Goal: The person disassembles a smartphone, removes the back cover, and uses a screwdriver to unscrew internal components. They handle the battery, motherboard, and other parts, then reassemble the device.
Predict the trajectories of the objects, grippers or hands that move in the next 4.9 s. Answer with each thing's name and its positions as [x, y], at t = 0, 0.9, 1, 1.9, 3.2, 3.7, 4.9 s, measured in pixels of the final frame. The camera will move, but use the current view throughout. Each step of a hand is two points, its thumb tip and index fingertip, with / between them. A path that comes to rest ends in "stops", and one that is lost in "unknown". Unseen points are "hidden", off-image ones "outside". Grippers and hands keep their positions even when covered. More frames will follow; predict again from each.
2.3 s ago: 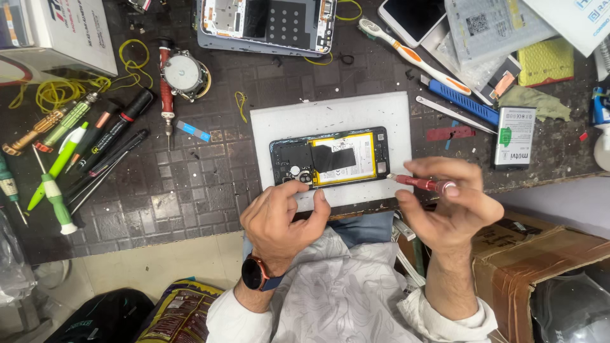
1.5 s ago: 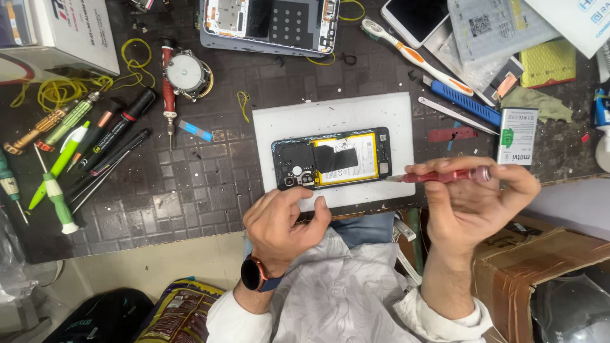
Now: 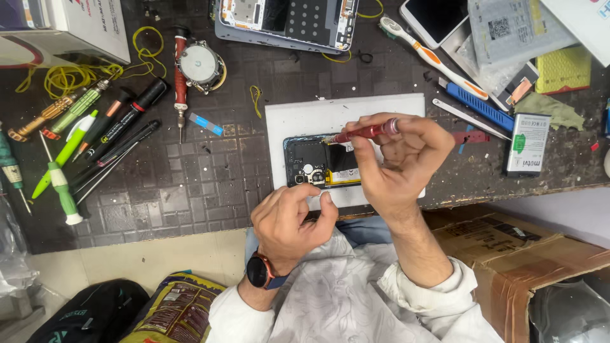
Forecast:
black smartphone with yellow-edged battery: [341, 162] [341, 162] [341, 162] [341, 162] [342, 161] [339, 182] [267, 138]
pinkish-red precision screwdriver: [362, 132] [363, 134] [360, 135] [369, 137] [412, 75] stops
left hand: [325, 191]/[314, 189] [323, 191]/[311, 189] [323, 192]/[311, 188] [287, 201]/[267, 198] [294, 192]/[272, 188] [291, 192]/[272, 186] [277, 222]/[266, 222]
right hand: [359, 136]/[401, 123] [345, 137]/[393, 125] [345, 137]/[392, 125] [368, 138]/[404, 114] [361, 191]/[367, 124] [375, 200]/[368, 165] [283, 149]/[277, 145]

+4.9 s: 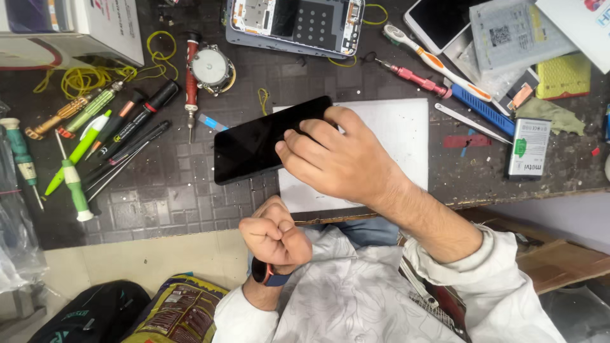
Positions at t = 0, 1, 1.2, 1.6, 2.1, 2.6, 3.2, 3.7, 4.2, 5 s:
black smartphone with yellow-edged battery: [274, 140] [366, 118] [368, 179] [376, 252] [340, 146] [344, 156] [355, 160] [357, 158] [359, 159] [407, 150]
left hand: [283, 222]/[272, 222] [286, 225]/[260, 234] [346, 227]/[340, 275] [375, 242]/[375, 234] [364, 151]/[348, 124] [373, 169]/[352, 128] [379, 184]/[359, 125] [390, 199]/[368, 133] [387, 200]/[368, 133] [352, 187]/[347, 123]
right hand: [291, 150]/[285, 146] [400, 152]/[428, 107] [413, 206]/[415, 168] [461, 258]/[425, 215] [394, 201]/[393, 185] [381, 211]/[378, 185] [388, 172]/[395, 137] [401, 127]/[394, 131] [408, 115]/[402, 107] [433, 153]/[447, 126]

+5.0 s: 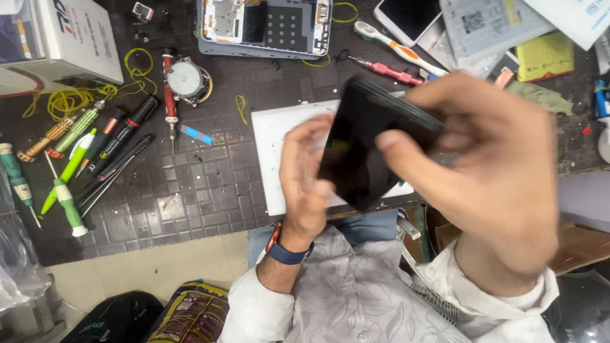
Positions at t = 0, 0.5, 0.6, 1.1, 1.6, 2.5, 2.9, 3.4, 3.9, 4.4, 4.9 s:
black smartphone with yellow-edged battery: [372, 143] [376, 127] [367, 130] [365, 144] [309, 138] [313, 132] [323, 107] [328, 149] [369, 202] [357, 208] [280, 168]
white rectangular work mat: [334, 152] [326, 147] [325, 147] [337, 156] [334, 159] [309, 165] [317, 155] [329, 144] [310, 139] [310, 139] [341, 147]
left hand: [325, 185]/[321, 123] [275, 182]/[280, 164] [273, 166]/[281, 155] [304, 141]/[315, 120] [289, 106]/[308, 94] [305, 106]/[306, 85] [331, 77]/[321, 70] [324, 125]/[318, 98] [389, 208]/[371, 133] [364, 189]/[337, 123] [267, 146]/[261, 100]
right hand: [393, 144]/[405, 117] [394, 147]/[427, 144] [381, 152]/[410, 150] [381, 173]/[409, 178] [352, 200]/[376, 167] [338, 209]/[356, 180] [349, 193]/[348, 158] [339, 190]/[365, 148] [241, 266]/[211, 226] [221, 238]/[182, 190] [309, 184]/[315, 129]

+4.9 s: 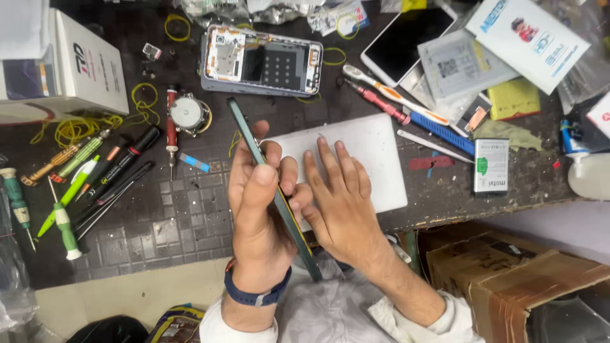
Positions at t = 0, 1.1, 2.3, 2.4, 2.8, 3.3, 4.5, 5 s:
black smartphone with yellow-edged battery: [276, 191] [321, 154] [319, 156] [319, 156] [323, 161] [324, 159] [332, 165] [338, 167]
left hand: [265, 170]/[262, 127] [324, 132]/[313, 114] [327, 140]/[309, 114] [328, 143]/[310, 113] [336, 152]/[310, 107] [357, 173]/[308, 108] [350, 180]/[311, 112] [366, 189]/[325, 112]
right hand: [305, 204]/[311, 153] [344, 217]/[358, 199] [347, 221]/[354, 200] [348, 223]/[354, 201] [353, 227]/[353, 202] [359, 207]/[360, 175] [359, 177]/[359, 148] [368, 156]/[365, 109]

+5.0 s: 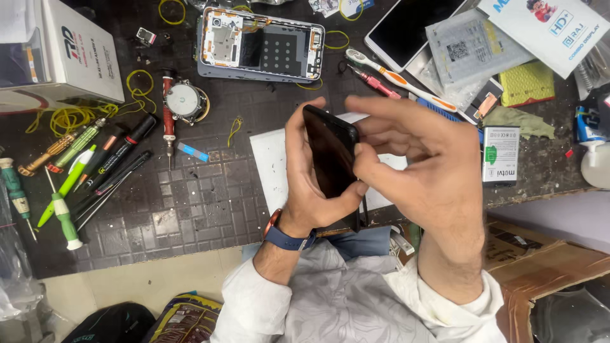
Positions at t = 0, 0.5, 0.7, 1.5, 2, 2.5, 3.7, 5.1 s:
black smartphone with yellow-edged battery: [333, 162] [324, 160] [306, 162] [290, 166] [291, 171] [281, 190] [308, 187] [313, 166]
black phone back frame: hidden [359, 175] [339, 169] [335, 134] [358, 135] [393, 148] [386, 149] [387, 143]
left hand: [362, 184]/[319, 106] [338, 178]/[305, 100] [307, 170]/[295, 99] [264, 149]/[305, 121] [258, 155]/[309, 108] [244, 172]/[299, 110] [277, 183]/[315, 153] [308, 166]/[277, 139]
right hand: [362, 150]/[359, 101] [353, 110]/[346, 90] [335, 129]/[342, 93] [360, 152]/[364, 131] [397, 154]/[398, 138] [429, 152]/[424, 144] [426, 153]/[446, 132] [346, 138]/[342, 123]

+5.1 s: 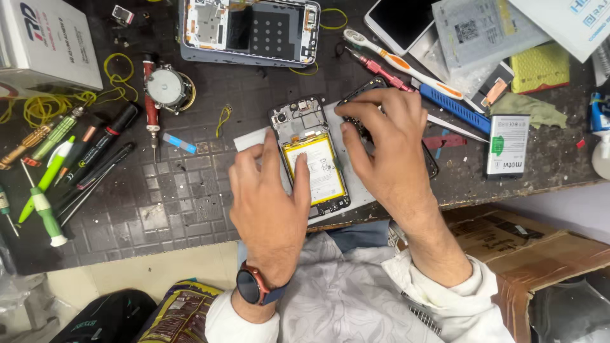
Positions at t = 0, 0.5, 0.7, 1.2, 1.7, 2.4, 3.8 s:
pinkish-red precision screwdriver: [382, 73] [382, 73] [382, 73] [382, 73] [382, 73] [385, 77] [448, 121]
black phone back frame: [389, 135] [385, 131] [388, 132] [398, 142] [406, 146] [399, 145] [399, 145]
left hand: [303, 160]/[270, 130] [296, 179]/[283, 156] [288, 173]/[289, 148] [294, 178]/[288, 148] stops
right hand: [345, 130]/[341, 113] [371, 164]/[380, 139] [369, 183]/[385, 151] [384, 181]/[426, 142] [394, 184]/[440, 135] [411, 97]/[420, 86] [443, 124]/[489, 102]

